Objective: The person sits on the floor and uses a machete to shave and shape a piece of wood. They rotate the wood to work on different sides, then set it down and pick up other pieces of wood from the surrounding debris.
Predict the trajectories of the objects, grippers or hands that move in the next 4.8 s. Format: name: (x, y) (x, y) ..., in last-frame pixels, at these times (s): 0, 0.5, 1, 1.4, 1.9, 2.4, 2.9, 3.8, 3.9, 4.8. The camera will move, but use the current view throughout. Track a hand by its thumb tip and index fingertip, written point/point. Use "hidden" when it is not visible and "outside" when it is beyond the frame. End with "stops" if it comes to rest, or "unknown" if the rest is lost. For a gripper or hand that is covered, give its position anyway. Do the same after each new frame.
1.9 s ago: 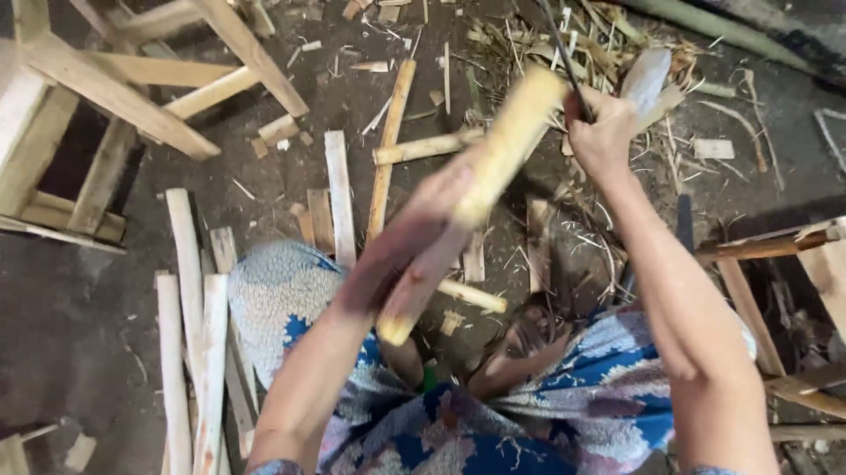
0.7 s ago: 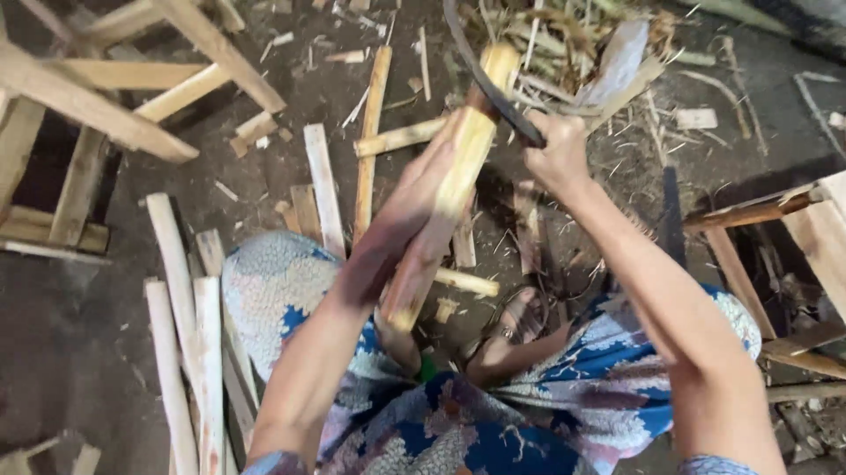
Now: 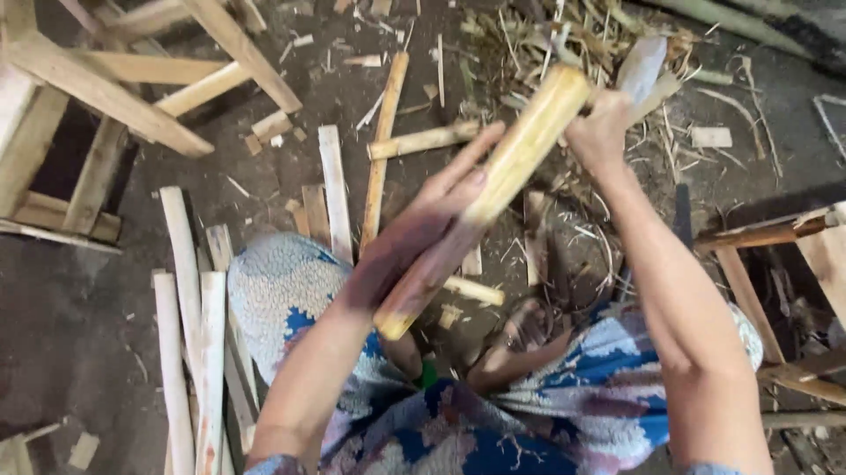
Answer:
short shaved yellow log: (482, 202) (447, 175) (442, 184) (457, 182) (449, 215) (406, 194) (389, 212) (368, 249) (368, 254) (367, 273)
curved machete: (514, 186) (507, 201) (504, 203) (506, 200) (542, 121) (535, 121) (657, 192) (666, 304) (668, 312) (728, 330)
left hand: (490, 180)/(500, 130) (429, 146)/(457, 160) (450, 160)/(467, 159) (464, 127)/(481, 129) (460, 176)/(474, 143) (413, 159)/(427, 148) (396, 176)/(402, 165) (372, 228)/(355, 218) (371, 232)/(356, 224) (369, 246)/(358, 239)
right hand: (552, 96)/(558, 113) (499, 201)/(509, 213) (497, 202)/(507, 213) (506, 207)/(502, 202) (555, 133)/(530, 118) (536, 106)/(534, 64) (611, 114)/(638, 75) (685, 287)/(692, 300) (688, 299)/(698, 311) (726, 333)/(740, 344)

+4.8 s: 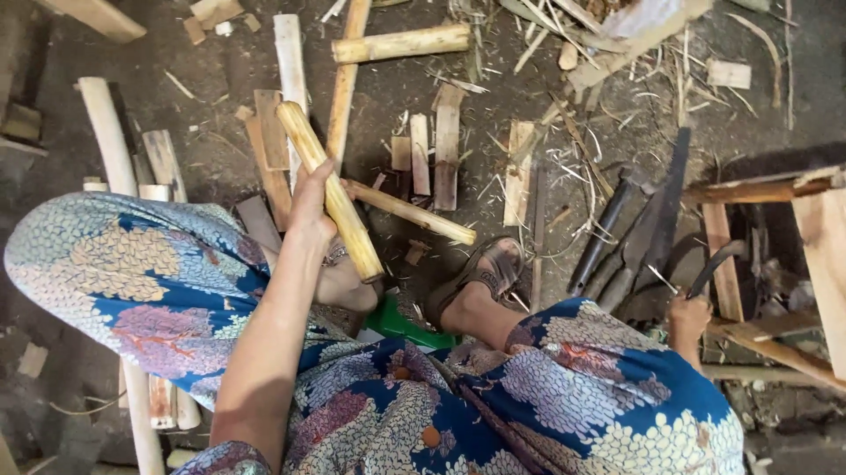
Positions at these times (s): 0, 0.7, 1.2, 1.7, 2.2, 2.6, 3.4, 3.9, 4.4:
short shaved yellow log: (330, 191) (341, 193) (318, 200) (330, 208) (328, 201) (339, 199) (355, 195) (390, 184) (390, 170)
curved machete: (701, 280) (719, 288) (682, 267) (656, 266) stops
short peeled yellow stick: (410, 212) (410, 212) (410, 212) (393, 204) (409, 185) (461, 149) (436, 175) (512, 155) (490, 153)
small pale wood strip: (420, 154) (420, 154) (420, 154) (420, 154) (420, 154) (431, 148) (454, 135) (500, 105) (500, 105)
flat brown wood slat: (447, 150) (447, 150) (447, 150) (447, 150) (447, 150) (484, 137) (497, 143) stops
small rectangular wood chip: (400, 153) (400, 153) (400, 153) (400, 153) (400, 153) (434, 139) stops
left hand: (333, 160)/(322, 152) (346, 162)/(336, 161) (317, 168)/(316, 171) (327, 175)/(314, 176) (321, 171)/(307, 172) (332, 171)/(317, 168) (363, 180)/(328, 169) (399, 177)/(372, 151) (403, 166)/(374, 142)
right hand: (698, 283)/(708, 294) (707, 281)/(718, 301) (660, 279)/(717, 288) (443, 235)/(454, 215) (438, 236)/(446, 230) (465, 211)/(476, 214) (450, 219)/(459, 220) (495, 210)/(505, 209) (478, 201)/(485, 206)

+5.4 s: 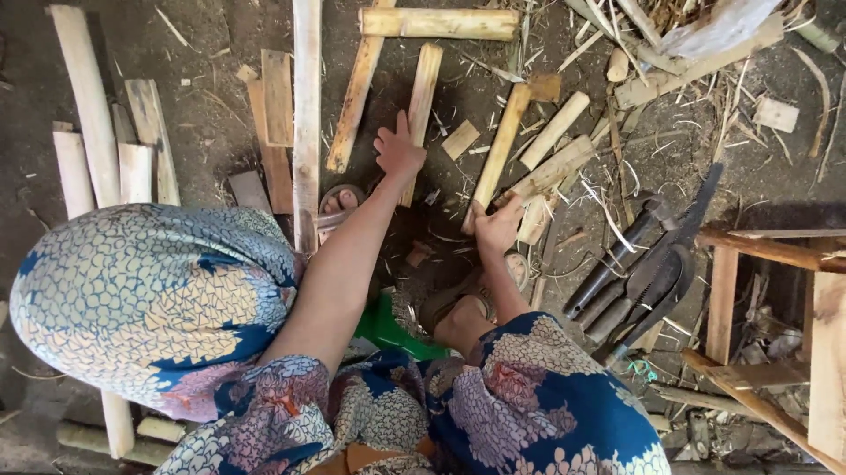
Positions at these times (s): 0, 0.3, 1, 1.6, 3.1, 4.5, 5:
short shaved yellow log: (419, 121) (414, 119) (411, 121) (417, 121) (417, 121) (465, 146) (464, 162)
short peeled yellow stick: (497, 158) (501, 151) (503, 143) (504, 144) (513, 140) (482, 133) (486, 156)
long peeled orange pole: (364, 69) (364, 69) (364, 69) (368, 37) (384, 92) (438, 116) (434, 126)
left hand: (418, 151)/(400, 113) (412, 146)/(390, 113) (410, 150)/(384, 125) (356, 149)/(335, 131) (397, 129)/(387, 131) (487, 174)/(474, 167) (478, 188)/(485, 199)
right hand: (471, 205)/(506, 198) (466, 211)/(496, 194) (467, 203)/(495, 185) (495, 229)/(504, 218) (487, 201)/(513, 178) (487, 180)/(499, 164) (459, 224)/(502, 187)

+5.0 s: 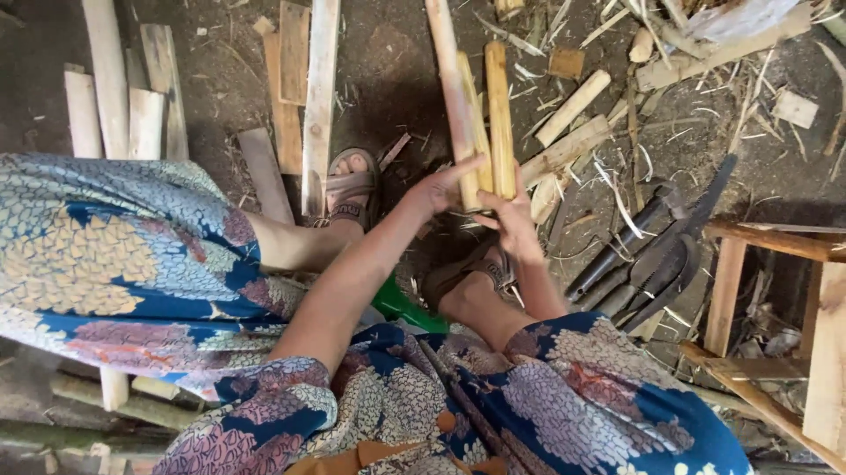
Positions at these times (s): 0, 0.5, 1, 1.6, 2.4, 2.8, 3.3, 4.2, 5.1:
short shaved yellow log: (476, 129) hidden hidden (510, 110) (487, 93) (486, 103) (488, 115) stops
short peeled yellow stick: (500, 121) (467, 115) (468, 110) (478, 108) (493, 106) (554, 123) outside outside outside
long peeled orange pole: (451, 79) (439, 70) (445, 70) (551, 162) (478, 43) (456, 31) (495, 26) (505, 24) (508, 23)
left hand: (488, 157)/(494, 172) (467, 114)/(458, 119) (481, 133)/(472, 127) (513, 175)/(531, 91) (498, 129)/(492, 65) (490, 115)/(503, 65) (498, 114)/(503, 85) (495, 111)/(489, 88) (498, 112)/(490, 90)
right hand: (467, 189)/(513, 157) (456, 197)/(484, 155) (432, 186)/(474, 139) (463, 153)/(500, 126) (458, 130)/(499, 92) (529, 131)/(549, 109) (530, 21)/(572, 10) (531, 37)/(585, 6) (537, 37)/(578, 10)

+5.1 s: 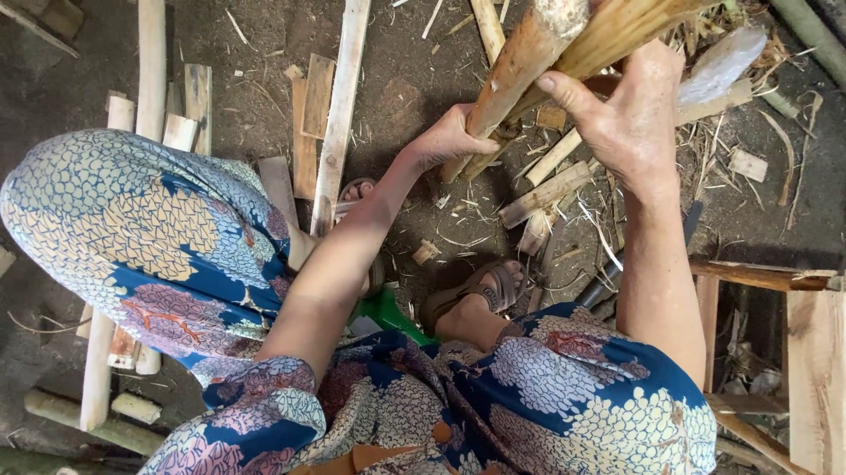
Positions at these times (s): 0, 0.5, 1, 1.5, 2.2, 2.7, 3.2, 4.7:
short peeled yellow stick: (608, 33) (629, 59) (708, 122) (572, 154) (498, 174) (502, 171) (504, 169) (503, 157)
long peeled orange pole: (508, 77) (500, 74) (508, 77) (503, 76) (513, 79) (525, 74) (504, 73) (490, 66)
left hand: (497, 147)/(491, 129) (496, 144)/(501, 123) (496, 148)/(497, 136) (490, 150)/(491, 130) (489, 160)/(490, 141) (497, 157)/(492, 142) (492, 152)/(488, 136) (483, 163)/(488, 121)
right hand: (538, 74)/(567, 59) (544, 88)/(567, 51) (653, 125)/(694, 98) (532, 164)/(557, 143) (486, 157)/(507, 120) (490, 150)/(513, 121) (488, 151)/(512, 122) (475, 155)/(492, 116)

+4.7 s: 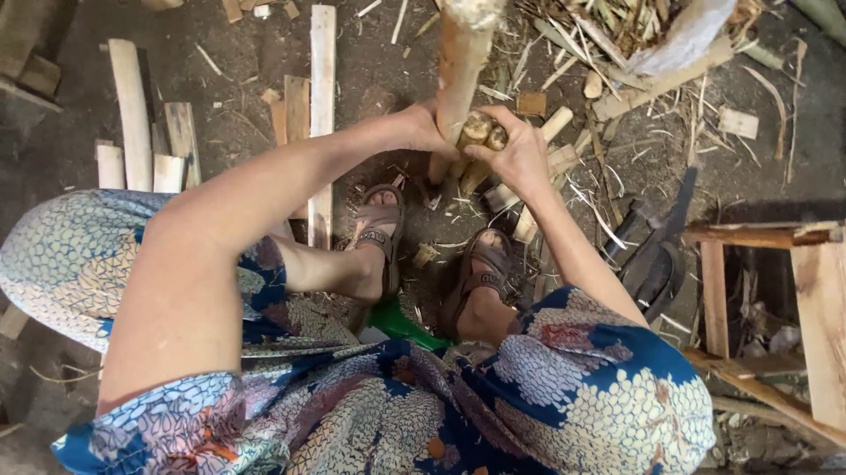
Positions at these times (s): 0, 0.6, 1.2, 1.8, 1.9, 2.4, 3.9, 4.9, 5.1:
short shaved yellow log: (469, 142) (469, 137) (466, 142) (468, 152) (469, 154) (464, 151) (474, 153) (486, 153) (482, 150)
short peeled yellow stick: (486, 154) (485, 156) (482, 160) (485, 168) (484, 169) (477, 166) (489, 169) (500, 167) (496, 165)
long peeled orange pole: (461, 66) (465, 55) (468, 32) (212, 207) (170, 233) (136, 255) (187, 241) (167, 258) (135, 255)
long smooth white pole: (111, 169) (111, 169) (111, 169) (111, 169) (111, 169) (111, 169) (111, 169) (49, 359) (62, 346)
long smooth white pole: (136, 145) (136, 145) (136, 145) (136, 145) (136, 145) (98, 217) (106, 289) (88, 260) (100, 250)
white plank with reddish stain: (168, 174) (168, 174) (168, 174) (168, 174) (168, 174) (168, 174) (204, 254) (226, 261) (226, 261)
left hand: (468, 163)/(468, 120) (448, 148)/(452, 109) (453, 135)/(433, 111) (202, 246)/(200, 232) (165, 278)/(150, 260) (155, 293)/(128, 294) (196, 291)/(180, 281) (169, 309)/(154, 288) (172, 317)/(144, 303)
right hand: (459, 157)/(469, 116) (465, 147)/(476, 109) (476, 146)/(492, 108) (488, 152)/(504, 118) (490, 154)/(505, 120) (487, 148)/(502, 111) (499, 156)/(514, 118) (513, 149)/(530, 116) (509, 146)/(526, 115)

